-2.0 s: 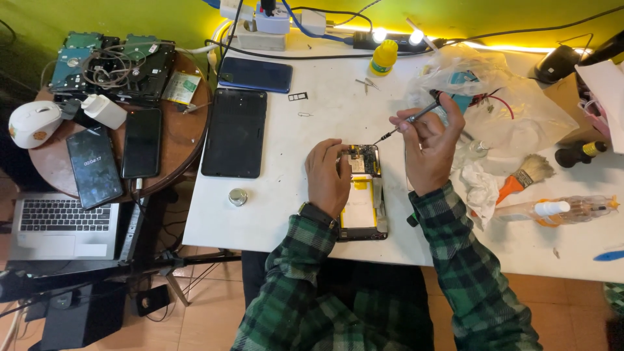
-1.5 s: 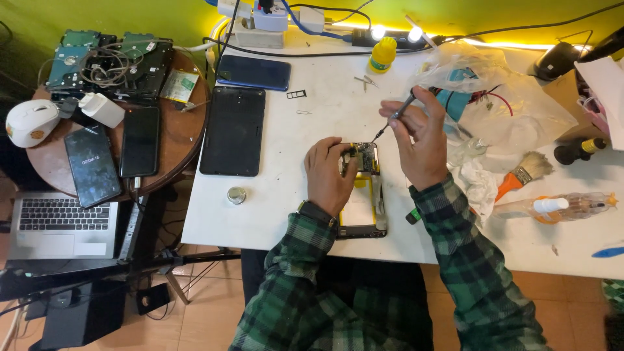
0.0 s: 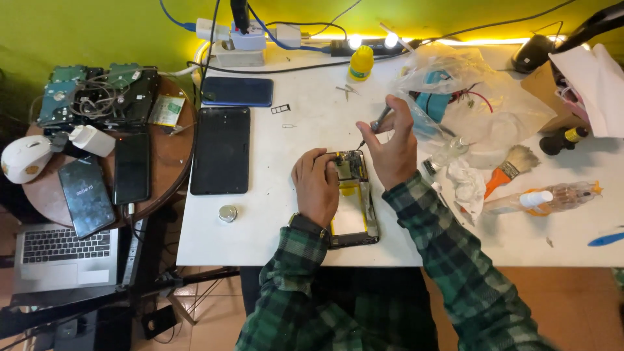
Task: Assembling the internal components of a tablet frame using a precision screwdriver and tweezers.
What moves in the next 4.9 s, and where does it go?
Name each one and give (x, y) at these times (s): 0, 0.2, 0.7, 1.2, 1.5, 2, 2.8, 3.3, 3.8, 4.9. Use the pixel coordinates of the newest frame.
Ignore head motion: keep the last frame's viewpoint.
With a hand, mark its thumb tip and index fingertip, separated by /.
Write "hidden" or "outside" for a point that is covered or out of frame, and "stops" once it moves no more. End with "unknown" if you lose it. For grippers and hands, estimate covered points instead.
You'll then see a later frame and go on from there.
precision screwdriver: (376, 124) (369, 120) (367, 121) (363, 119) (365, 118) (363, 119) (373, 117) (380, 151) (381, 163) (381, 163)
left hand: (331, 164)/(333, 160) (332, 164)/(334, 161) (334, 165)/(334, 160) (342, 167)/(334, 160) (343, 168)/(334, 161) (345, 171)/(334, 160) (345, 170)/(335, 161) (317, 169)/(331, 162) (315, 182)/(326, 175) (329, 188)/(336, 186)
right hand: (362, 125)/(394, 98) (364, 128)/(381, 91) (355, 126)/(378, 92) (359, 124)/(370, 89) (360, 121)/(372, 84) (360, 124)/(372, 89) (367, 119)/(392, 84) (372, 158)/(377, 148) (344, 189)/(343, 180) (340, 190)/(342, 185)

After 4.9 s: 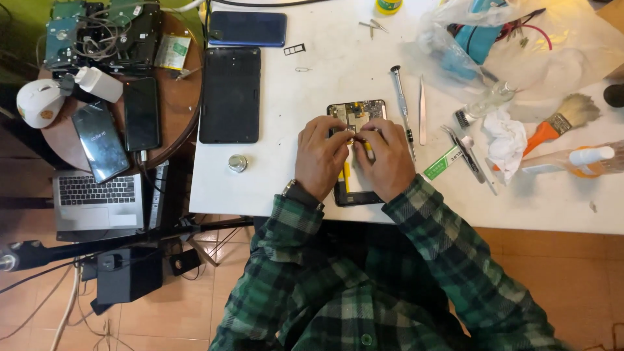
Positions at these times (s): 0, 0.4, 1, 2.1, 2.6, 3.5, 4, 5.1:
left hand: (344, 140)/(352, 137) (343, 146)/(353, 139) (346, 139)/(351, 136) (355, 134)/(352, 134) (353, 135)/(351, 135) (347, 135)/(340, 131) (342, 138)/(334, 109) (308, 126)/(323, 109)
right hand: (356, 141)/(358, 136) (356, 141)/(357, 138) (364, 137)/(363, 136) (363, 141)/(357, 135) (362, 142)/(357, 137) (361, 142)/(354, 136) (359, 134)/(354, 120) (351, 150)/(354, 144)

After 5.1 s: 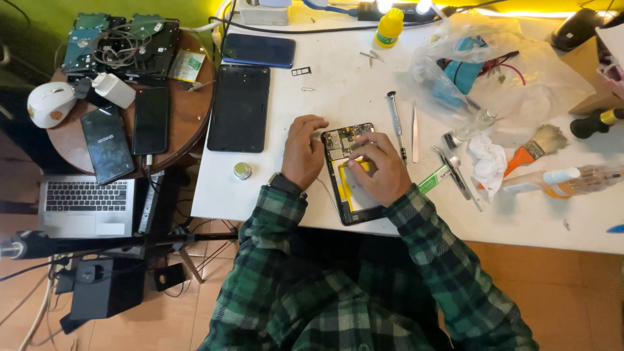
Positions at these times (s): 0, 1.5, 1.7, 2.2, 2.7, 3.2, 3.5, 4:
open tablet frame with battery and circuit board: (358, 174) (351, 160) (351, 161) (349, 157) (340, 141) (341, 135) stops
left hand: (311, 140)/(326, 124) (355, 146)/(342, 124) (368, 163)/(341, 129) (359, 195)/(362, 143) (329, 177)/(352, 140) (370, 136)/(365, 134) (375, 143)/(364, 139) (372, 138)/(364, 138)
right hand: (350, 162)/(353, 157) (380, 138)/(379, 122) (377, 143)/(369, 118) (388, 146)/(381, 128) (385, 156)/(379, 146) stops

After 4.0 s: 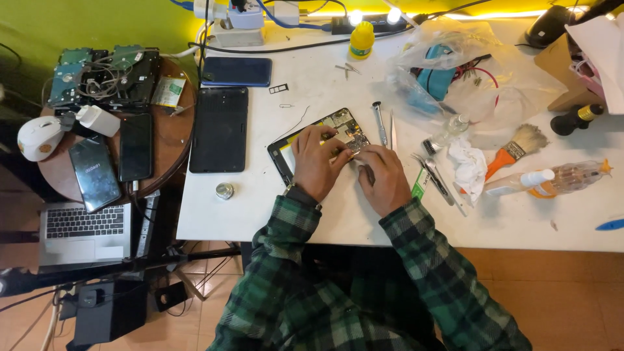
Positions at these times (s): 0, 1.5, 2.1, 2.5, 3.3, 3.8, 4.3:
right hand: (361, 166)/(357, 159) (348, 172)/(346, 157) (349, 173)/(349, 157) (349, 175)/(348, 159) (350, 173)/(355, 155) (361, 163)/(364, 151) (394, 145)/(398, 134)

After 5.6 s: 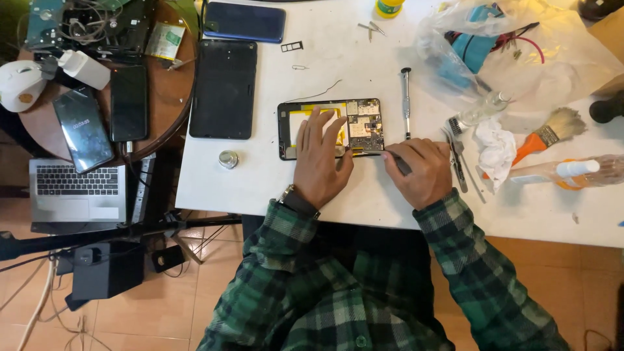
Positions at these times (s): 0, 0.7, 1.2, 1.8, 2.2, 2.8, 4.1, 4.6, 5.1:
silver tweezers: (392, 153) (389, 154) (388, 153) (388, 154) (387, 154) (388, 154) (378, 147) (369, 151) (386, 152)
left hand: (348, 154)/(345, 120) (350, 153)/(344, 119) (351, 154)/(345, 120) (351, 150)/(347, 121) (350, 149)/(347, 121) (351, 149)/(349, 122) (349, 149)/(349, 123) (347, 155)/(349, 148) (350, 153)/(349, 149)
right hand: (386, 151)/(388, 150) (385, 152)/(388, 152) (386, 152)/(388, 151) (385, 152)/(388, 152) (385, 152)/(387, 151) (386, 152)/(388, 152) (364, 153)/(371, 142) (364, 151)/(364, 146) (387, 148)/(388, 145)

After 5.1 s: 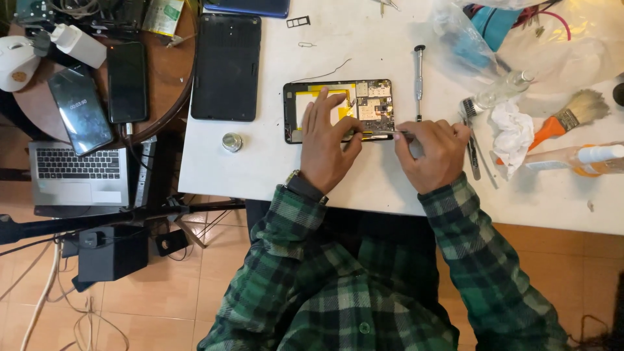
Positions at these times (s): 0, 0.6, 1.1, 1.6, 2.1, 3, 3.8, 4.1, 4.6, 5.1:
silver tweezers: (399, 135) (399, 136) (422, 124) (416, 125) (405, 129) (409, 131) (413, 131) (412, 129) (411, 138) (405, 135)
right hand: (398, 131)/(399, 127) (396, 133)/(399, 135) (418, 124)/(415, 113) (414, 127)/(427, 116) (397, 130)/(409, 117) (398, 130)/(416, 123) (402, 128)/(423, 123) (405, 127)/(424, 122) (408, 135)/(400, 121) (405, 130)/(405, 134)

